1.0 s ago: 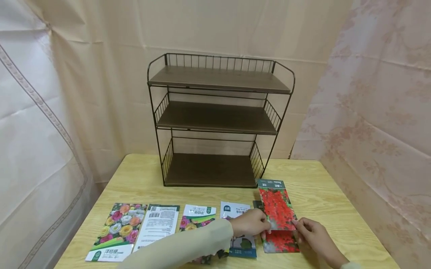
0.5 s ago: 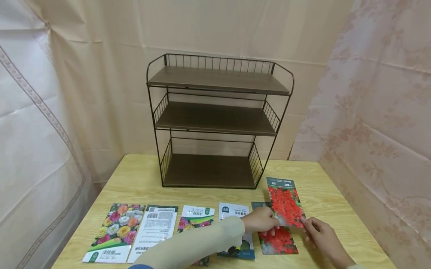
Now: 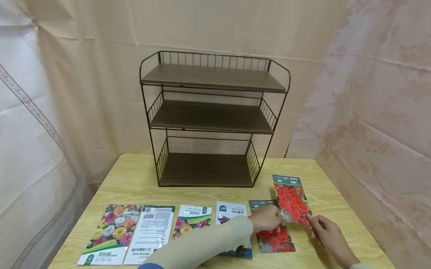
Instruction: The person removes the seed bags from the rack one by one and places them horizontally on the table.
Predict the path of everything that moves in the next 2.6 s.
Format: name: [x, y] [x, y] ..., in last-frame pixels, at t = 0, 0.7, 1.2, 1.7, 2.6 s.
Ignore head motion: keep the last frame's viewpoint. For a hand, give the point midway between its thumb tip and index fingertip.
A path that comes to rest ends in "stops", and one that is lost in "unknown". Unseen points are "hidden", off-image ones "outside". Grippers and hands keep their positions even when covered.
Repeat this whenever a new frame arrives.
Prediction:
red flower seed packet: [292, 200] [296, 202] [298, 205] [300, 209] [301, 212]
right hand: [309, 221] [314, 224] [317, 226] [319, 229] [321, 231]

